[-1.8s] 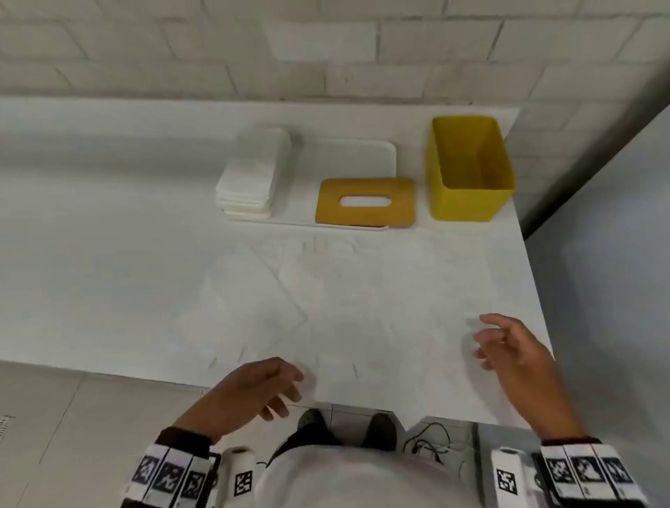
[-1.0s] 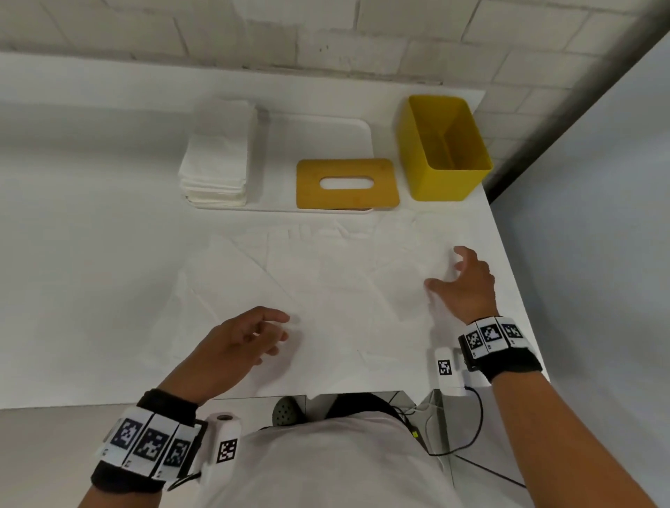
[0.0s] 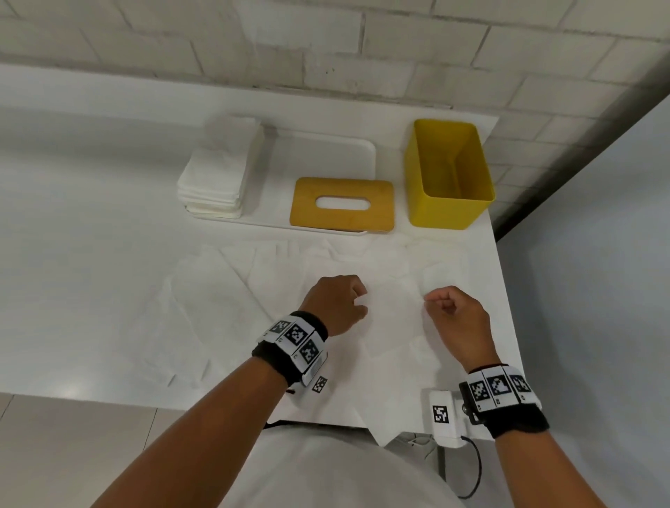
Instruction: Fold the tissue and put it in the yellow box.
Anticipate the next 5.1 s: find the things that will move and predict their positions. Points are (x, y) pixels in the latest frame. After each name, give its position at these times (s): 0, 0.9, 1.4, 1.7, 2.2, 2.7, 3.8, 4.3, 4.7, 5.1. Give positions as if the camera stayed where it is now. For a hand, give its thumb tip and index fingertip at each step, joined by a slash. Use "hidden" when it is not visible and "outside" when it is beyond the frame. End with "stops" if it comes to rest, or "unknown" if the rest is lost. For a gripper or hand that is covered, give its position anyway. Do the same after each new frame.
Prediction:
white folded tissues: (393, 319) (340, 281) (272, 289) (264, 306) (253, 319) (259, 319) (312, 279) (319, 282) (322, 277) (285, 277)
left hand: (364, 307)/(362, 297) (311, 250)/(336, 255) (237, 257)/(255, 252) (232, 277)/(252, 273) (221, 293)/(240, 289) (228, 292)/(245, 287) (277, 259)/(310, 251) (266, 242)/(308, 233) (306, 262)/(329, 251) (248, 247)/(265, 240)
right hand: (431, 304)/(426, 301) (356, 257)/(345, 253) (368, 325)/(376, 336) (354, 290)/(367, 278) (336, 294)/(360, 269) (373, 258)/(366, 266) (332, 226)/(329, 217) (348, 221)/(356, 205) (352, 217)/(360, 200) (330, 300)/(330, 268)

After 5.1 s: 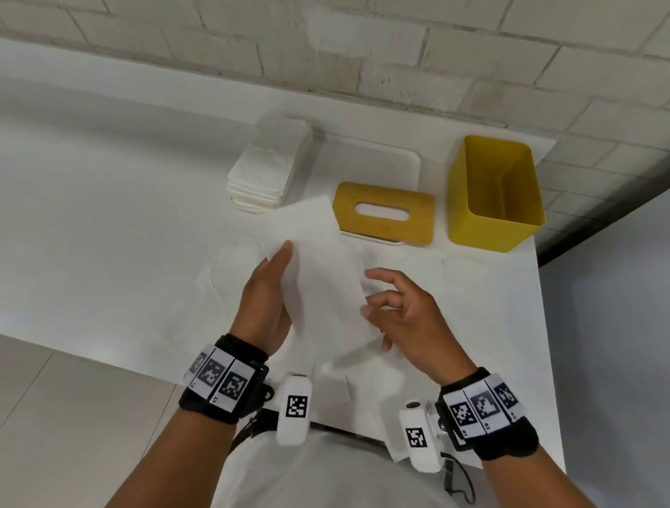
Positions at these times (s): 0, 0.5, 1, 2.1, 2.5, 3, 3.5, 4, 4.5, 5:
white folded tissues: (319, 278) (254, 281) (257, 290) (352, 245) (353, 258) (351, 286) (350, 282) (246, 276) (228, 303) (238, 306)
left hand: (290, 244)/(305, 240) (228, 258)/(245, 252) (232, 270)/(249, 268) (341, 237)/(369, 238) (334, 244)/(362, 240) (317, 248)/(357, 241) (325, 243)/(348, 236) (208, 256)/(232, 247) (191, 287)/(210, 274) (202, 285)/(223, 277)
right hand: (362, 306)/(366, 275) (356, 298)/(372, 281) (353, 291)/(362, 277) (355, 270)/(362, 247) (358, 272)/(355, 275) (388, 252)/(377, 257) (389, 248)/(377, 253) (388, 341)/(385, 336) (319, 289)/(347, 269) (333, 275)/(344, 266)

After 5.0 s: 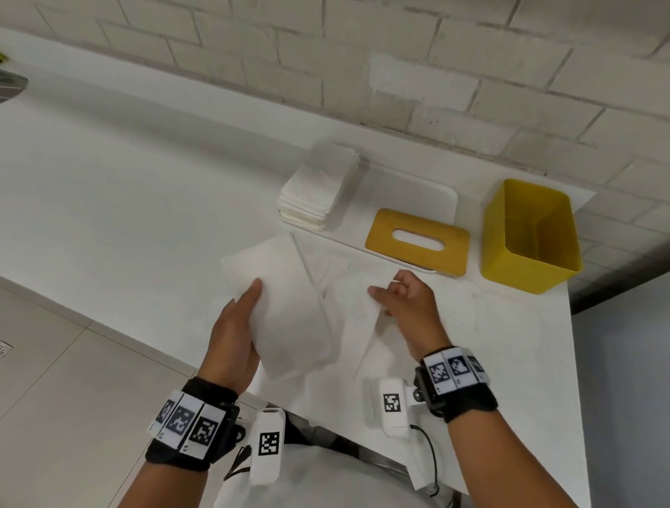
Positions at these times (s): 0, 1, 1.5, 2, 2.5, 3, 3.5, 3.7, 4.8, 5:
white folded tissues: (285, 306) (378, 275) (401, 288) (408, 285) (402, 288) (411, 293) (408, 320) (410, 319) (421, 313) (420, 317)
left hand: (258, 281)/(273, 278) (359, 252)/(375, 250) (376, 252)/(401, 247) (391, 250)/(416, 251) (386, 259)/(406, 262) (391, 307)/(384, 302) (369, 309)/(372, 302) (371, 305)/(376, 302) (379, 302)/(384, 291) (382, 313)/(384, 289)
right hand: (371, 291)/(382, 285) (470, 263)/(467, 249) (442, 254)/(463, 232) (447, 255)/(475, 232) (440, 260)/(472, 237) (430, 288)/(427, 283) (447, 327)/(448, 322) (452, 323)/(451, 317) (461, 324)/(460, 317) (460, 326)/(461, 321)

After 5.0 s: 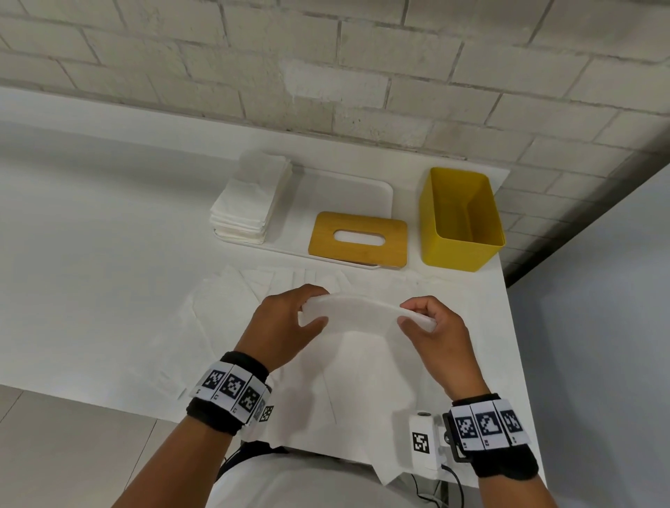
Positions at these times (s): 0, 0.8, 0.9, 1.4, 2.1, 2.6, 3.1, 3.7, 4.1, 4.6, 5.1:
white folded tissues: (364, 315) (385, 300) (391, 293) (375, 258) (362, 265) (348, 269) (345, 270) (480, 208) (466, 210) (452, 213) (452, 220)
left hand: (327, 319)/(326, 295) (368, 286)/(375, 282) (366, 278)/(375, 272) (358, 266)/(367, 252) (352, 271)/(351, 265) (345, 270)/(343, 269) (336, 264)/(338, 253) (266, 311)/(277, 304) (260, 325)/(271, 319) (268, 325)/(277, 318) (285, 331)/(296, 324)
right hand: (403, 318)/(402, 312) (406, 307)/(410, 291) (411, 299)/(413, 277) (393, 254)/(387, 242) (382, 264)/(375, 256) (378, 283)/(378, 268) (382, 299)/(381, 281) (486, 233)/(488, 224) unknown

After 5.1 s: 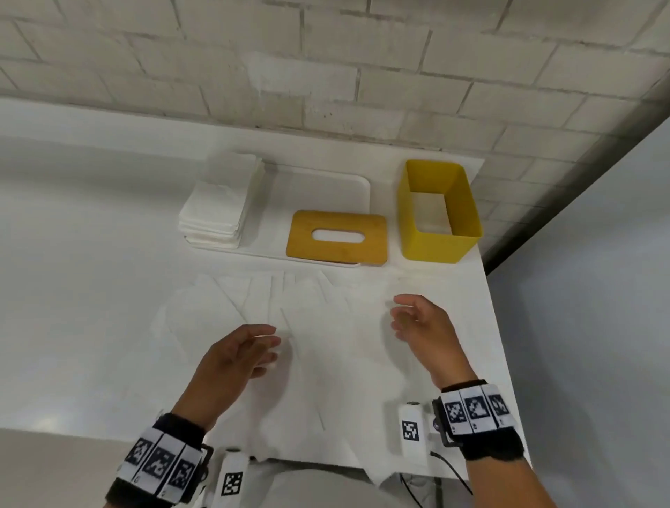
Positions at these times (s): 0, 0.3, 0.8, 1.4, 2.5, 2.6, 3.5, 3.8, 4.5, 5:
white folded tissues: (330, 346) (330, 346) (330, 346) (313, 327) (250, 272) (255, 276) (313, 261) (311, 253) (308, 280) (223, 245)
left hand: (264, 341)/(275, 333) (286, 350)/(294, 342) (287, 342)/(283, 327) (301, 325)/(288, 309) (232, 261)/(244, 253) (237, 263)/(249, 257) (290, 235)/(314, 240) (299, 235)/(318, 231) (296, 255)/(315, 255) (198, 223)/(217, 216)
right hand: (397, 311)/(392, 301) (325, 322)/(343, 293) (326, 320)/(334, 302) (334, 286)/(332, 286) (337, 324)/(340, 322) (338, 307)/(342, 313) (341, 231)/(334, 238) (336, 222)/(334, 224) (333, 240)/(336, 240) (352, 289)/(346, 278)

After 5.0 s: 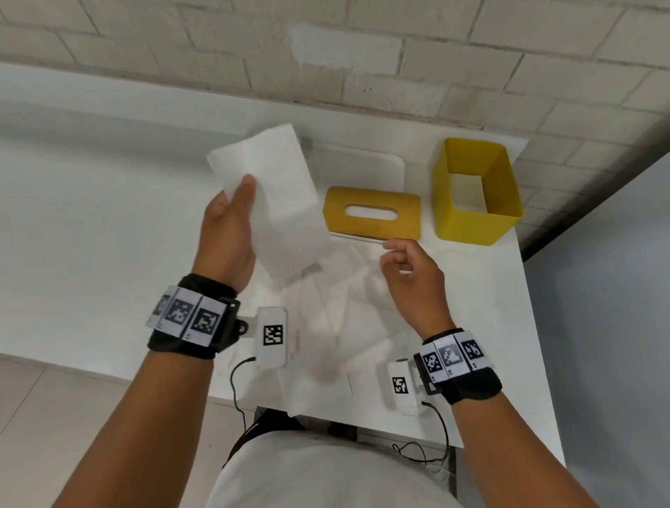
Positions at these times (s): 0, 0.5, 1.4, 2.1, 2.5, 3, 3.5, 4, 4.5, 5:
white folded tissues: (272, 201) (305, 280) (344, 271) (351, 273) (295, 270) (299, 291) (308, 293) (328, 258) (352, 229) (367, 221)
left hand: (248, 181)/(265, 177) (287, 248)/(304, 252) (322, 238)/(341, 241) (335, 252)/(355, 251) (276, 251)/(293, 251) (280, 266)/(297, 266) (292, 262)/(307, 263) (310, 240)/(327, 239) (343, 225)/(360, 223) (350, 220)/(385, 225)
right hand: (388, 259)/(383, 247) (372, 311)/(403, 273) (365, 253)/(356, 245) (362, 260)/(361, 259) (406, 301)/(431, 287) (411, 296)/(415, 290) (435, 258)/(433, 263) (454, 234)/(449, 232) (455, 201)/(455, 205) (372, 212)/(372, 213)

